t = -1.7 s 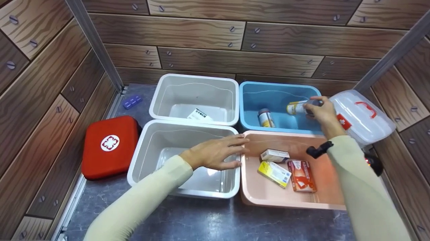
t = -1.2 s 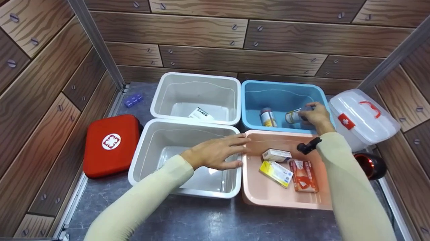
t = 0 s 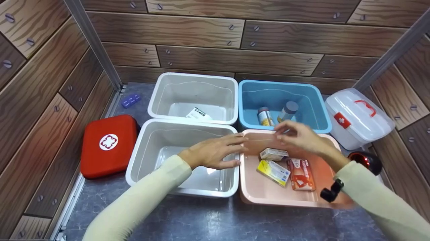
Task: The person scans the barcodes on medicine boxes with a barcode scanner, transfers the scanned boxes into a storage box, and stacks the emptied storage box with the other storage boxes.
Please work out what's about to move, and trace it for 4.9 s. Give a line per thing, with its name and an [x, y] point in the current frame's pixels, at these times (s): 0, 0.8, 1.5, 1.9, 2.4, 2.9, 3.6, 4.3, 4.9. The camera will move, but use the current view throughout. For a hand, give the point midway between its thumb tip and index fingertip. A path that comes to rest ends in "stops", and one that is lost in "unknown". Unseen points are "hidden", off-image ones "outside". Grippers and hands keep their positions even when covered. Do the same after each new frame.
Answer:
white and blue medicine box: [274, 155] [271, 158] [273, 160] [281, 147] [287, 144] [288, 145] [309, 139] [369, 147] [352, 163]
right hand: [280, 137] [276, 162] [276, 160] [284, 151] [290, 149] [294, 145] [314, 137] [375, 147] [352, 167]

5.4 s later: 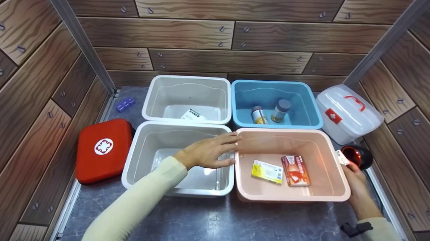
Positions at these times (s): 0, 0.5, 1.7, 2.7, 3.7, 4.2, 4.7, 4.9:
white and blue medicine box: [342, 158] [356, 140] [260, 87] [211, 104] [172, 117] stops
right hand: [342, 163] [362, 141] [269, 88] [219, 106] [229, 119] [259, 139] [274, 160] [275, 169]

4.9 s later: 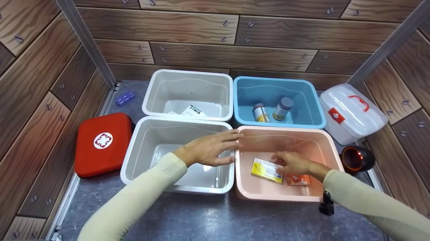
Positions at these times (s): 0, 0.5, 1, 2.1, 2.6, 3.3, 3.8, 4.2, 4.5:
yellow and white medicine box: [267, 171] [266, 173] [260, 182] [295, 143] [338, 139] [351, 158] [344, 162] [348, 158] [355, 140]
right hand: [276, 168] [276, 176] [273, 182] [304, 144] [346, 142] [358, 162] [347, 169] [353, 162] [361, 144]

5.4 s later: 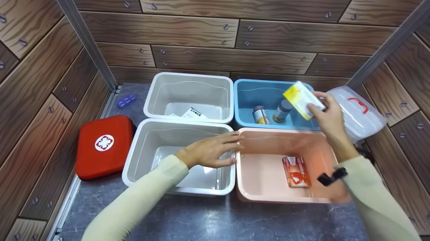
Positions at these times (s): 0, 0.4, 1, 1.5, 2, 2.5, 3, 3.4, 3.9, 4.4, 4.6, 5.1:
yellow and white medicine box: [303, 100] [261, 88] [213, 95] [208, 100] [216, 113] stops
red and orange medicine box: [296, 172] [296, 172] [296, 172] [296, 172] [296, 172] [296, 172] [296, 172] [297, 172] [297, 182] [279, 180] [259, 175] [257, 154]
right hand: [312, 103] [272, 90] [223, 98] [220, 103] [220, 109] [256, 123] [275, 157] [287, 162] [287, 172] [286, 177] [272, 172] [267, 155]

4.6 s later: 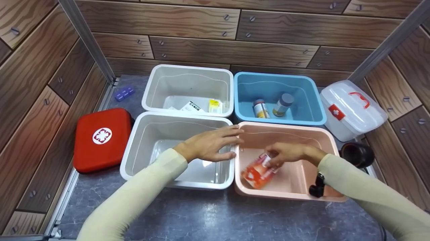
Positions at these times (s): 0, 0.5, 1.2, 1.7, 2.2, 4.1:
red and orange medicine box: [261, 171] [262, 150] [309, 133] [345, 140] [369, 144] [347, 159]
right hand: [271, 166] [267, 149] [311, 125] unknown

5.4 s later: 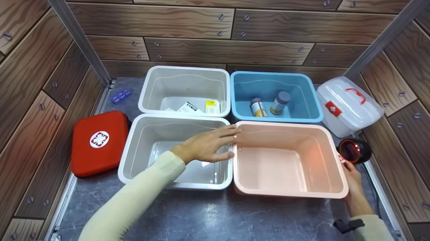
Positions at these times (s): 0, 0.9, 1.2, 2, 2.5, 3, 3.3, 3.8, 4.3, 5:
red and orange medicine box: hidden [342, 157] [342, 157] [339, 156] [340, 154] [348, 136] [347, 109] [287, 74] [234, 65] [199, 94]

